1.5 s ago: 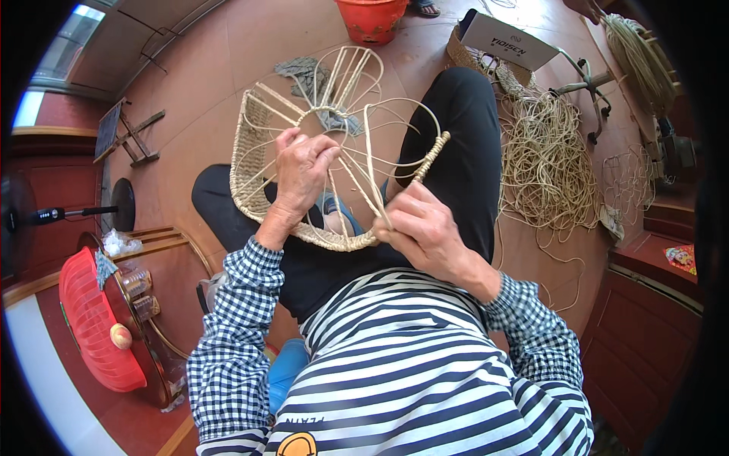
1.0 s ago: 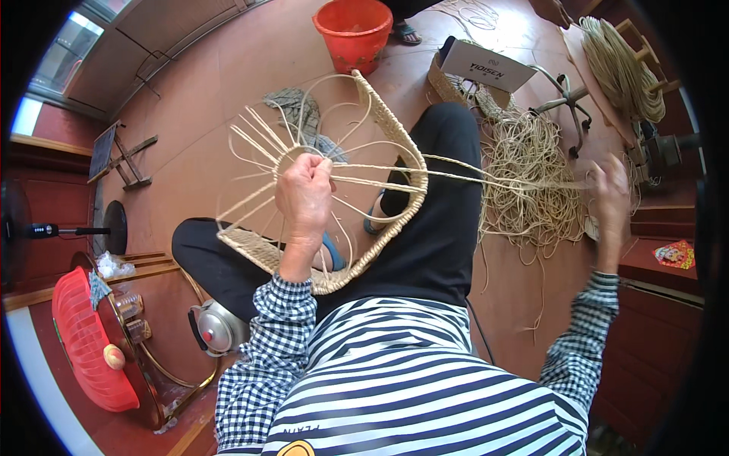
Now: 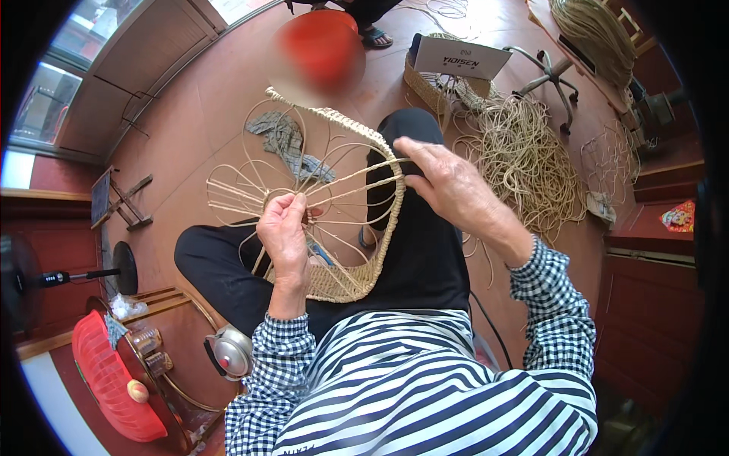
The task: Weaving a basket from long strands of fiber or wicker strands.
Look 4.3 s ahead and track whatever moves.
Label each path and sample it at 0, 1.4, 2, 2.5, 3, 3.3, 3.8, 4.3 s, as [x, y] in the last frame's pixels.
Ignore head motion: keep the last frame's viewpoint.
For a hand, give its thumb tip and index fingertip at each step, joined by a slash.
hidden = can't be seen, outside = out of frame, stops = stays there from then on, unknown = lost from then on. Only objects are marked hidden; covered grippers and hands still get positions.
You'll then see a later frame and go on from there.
partly woven wire-frame basket: [313, 199] [317, 195] [335, 177] [336, 149] [343, 150] [341, 152] [347, 148] [340, 142]
long fiber weaving strand: [364, 173] [390, 159] [416, 208] [381, 255] [387, 271] [385, 269] [387, 265] [395, 263]
left hand: [299, 192]/[303, 194] [295, 195]/[298, 200] [481, 330]/[491, 253] [327, 189]/[327, 177] [334, 206]/[334, 192] [330, 199]/[328, 190] [345, 197]/[338, 183] [349, 186]/[344, 172]
right hand: [411, 175]/[403, 142] [433, 153]/[428, 149] [449, 321]/[443, 313] [387, 196]/[387, 167] [376, 206]/[368, 180] [377, 206]/[366, 184] [383, 210]/[376, 183] [374, 186]/[372, 170]

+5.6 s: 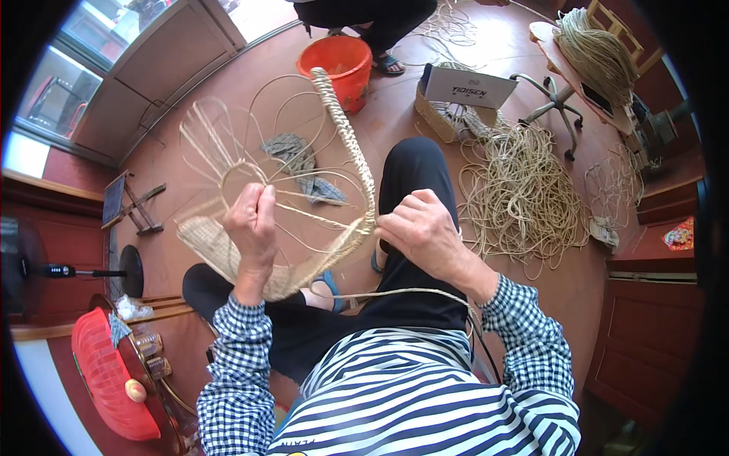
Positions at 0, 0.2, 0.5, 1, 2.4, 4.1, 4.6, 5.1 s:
partly woven wire-frame basket: [282, 192] [247, 199] [259, 188] [250, 187] [301, 228] [294, 233] stops
long fiber weaving strand: [393, 292] [396, 232] [380, 214] [431, 241] [360, 315] [324, 219] [325, 234] [321, 236]
left hand: [263, 186]/[264, 201] [245, 186]/[241, 200] [248, 175]/[247, 185] [257, 176]/[254, 183] [307, 215]/[302, 215] [312, 239]/[311, 234] [317, 243]/[316, 246] [315, 238]/[312, 240]
right hand: [380, 241]/[388, 228] [426, 213]/[438, 197] [428, 218]/[439, 221] [586, 223]/[577, 201] [399, 330]/[407, 356] [442, 233]/[442, 222] [336, 266]/[340, 245] [328, 253]/[331, 245]

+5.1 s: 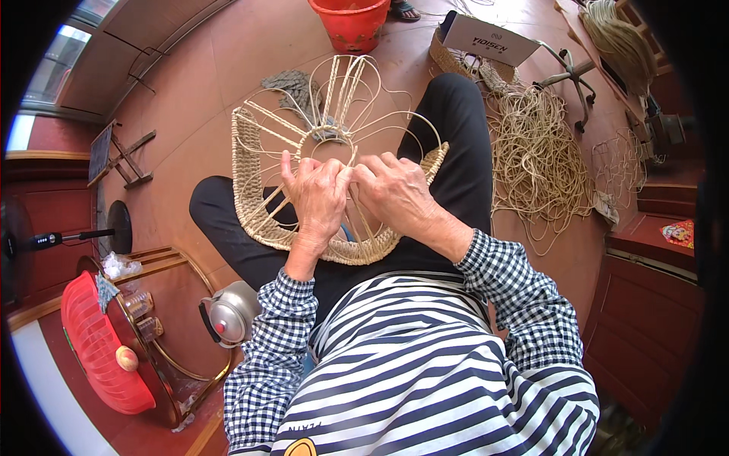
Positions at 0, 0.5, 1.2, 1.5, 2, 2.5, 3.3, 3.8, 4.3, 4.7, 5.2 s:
partly woven wire-frame basket: [330, 165] [330, 168] [331, 167] [331, 167] [333, 169] [330, 165] [332, 167] [332, 164] [334, 164] [334, 161] [349, 110]
long fiber weaving strand: [355, 169] [506, 185] [516, 156] [483, 157] [425, 86] [371, 138] [368, 137] [370, 134] [372, 136] [371, 134] [465, 153]
left hand: [348, 170]/[342, 174] [337, 167]/[332, 171] [336, 172]/[332, 172] [335, 173]/[333, 169] [339, 176]/[337, 176] [336, 172]/[334, 170] [336, 182]/[339, 175] [339, 190]/[338, 180] [337, 180]/[336, 181] [343, 176]/[340, 175] [380, 127]/[372, 129]
right hand: [363, 187]/[368, 179] [682, 202]/[686, 185] [660, 175]/[658, 161] [558, 163]/[565, 136] [338, 110]/[338, 106] [343, 180]/[340, 188] [352, 187]/[351, 165] [349, 214]/[357, 203] [361, 191]/[371, 184] [362, 182]/[358, 171] [531, 176]/[536, 134]

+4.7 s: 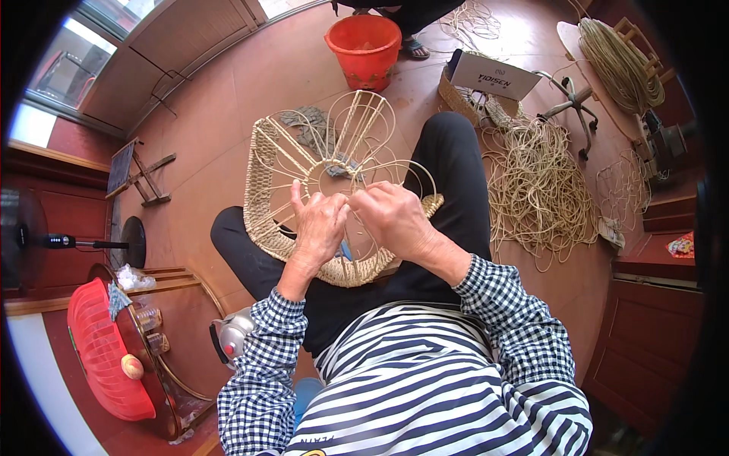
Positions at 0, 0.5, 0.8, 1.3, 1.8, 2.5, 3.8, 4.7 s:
partly woven wire-frame basket: [336, 192] [348, 143] [295, 123] [294, 155] [318, 175] [338, 181] [320, 156] [326, 164]
long fiber weaving strand: [370, 165] [455, 180] [364, 180] [444, 240] [497, 205] [462, 210] [393, 108] [409, 127]
left hand: [346, 206]/[343, 205] [377, 159]/[371, 160] [307, 109]/[307, 114] [308, 145]/[304, 150] [339, 173]/[333, 179] [355, 191]/[349, 192] [336, 176]/[334, 170] [341, 191]/[339, 180]
right hand: [361, 212]/[357, 201] [523, 197]/[523, 154] [433, 290]/[412, 234] [596, 193]/[596, 188] [625, 180]/[629, 185] [472, 198]/[479, 159] [359, 189]/[358, 178] [345, 207]/[352, 208]

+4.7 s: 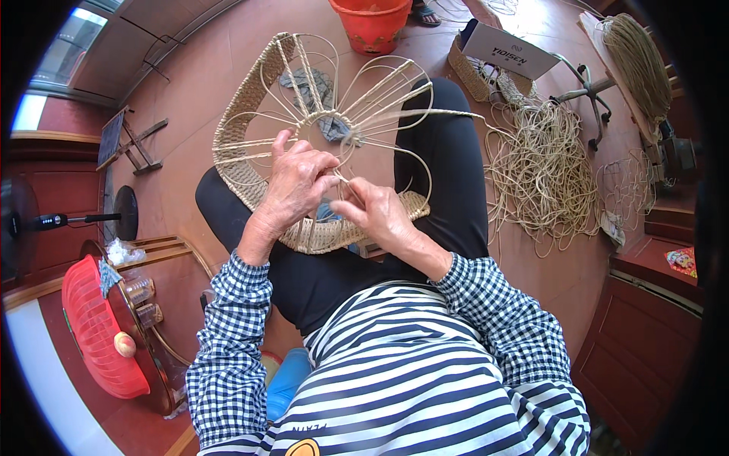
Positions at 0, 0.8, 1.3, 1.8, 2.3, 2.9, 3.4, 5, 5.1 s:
partly woven wire-frame basket: [321, 148] [257, 112] [293, 131] [271, 135] [320, 154] [312, 151] stops
long fiber weaving strand: [421, 113] [422, 136] [413, 272] [489, 196] [442, 213] [429, 139] [429, 84] [431, 119] [426, 112]
left hand: [336, 180]/[335, 167] [250, 100]/[251, 104] [314, 132]/[306, 134] [292, 133]/[286, 135] [335, 167]/[333, 166] [330, 172]/[326, 169] [323, 158]/[325, 151] [327, 169]/[328, 161] [328, 169]/[328, 163]
right hand: [339, 198]/[348, 197] [529, 228]/[542, 224] [499, 226]/[509, 196] [645, 264]/[645, 252] [437, 245]/[441, 223] [316, 62]/[330, 65] [578, 171]/[581, 171] [359, 161]/[360, 157] [351, 155]/[351, 150]

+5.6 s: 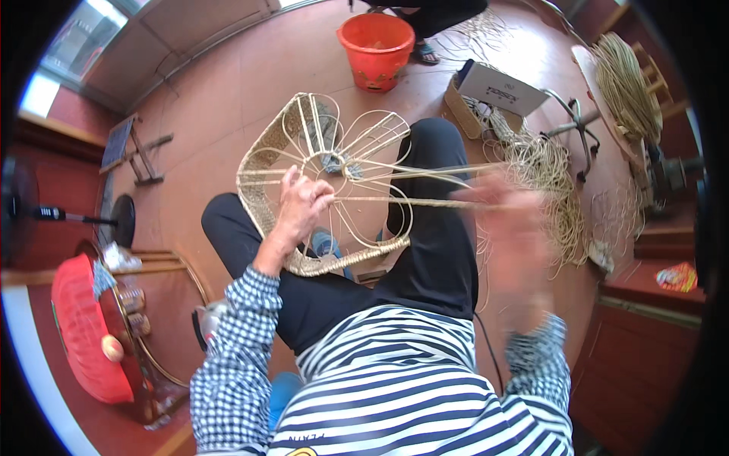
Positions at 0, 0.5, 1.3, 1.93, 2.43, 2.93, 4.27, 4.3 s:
partly woven wire-frame basket: [322, 186] [321, 184] [315, 173] [322, 175] [308, 177] [311, 177] [311, 175] [315, 171]
long fiber weaving strand: [421, 202] [459, 293] [372, 164] [427, 183] [405, 183] [439, 207] [396, 193] [383, 184]
right hand: [545, 203]/[518, 187] [584, 218]/[585, 196] [382, 195]/[396, 174] [373, 217]/[364, 202] [488, 171]/[465, 148] [536, 192]/[532, 183] [458, 223]/[466, 189] [435, 231]/[437, 197]

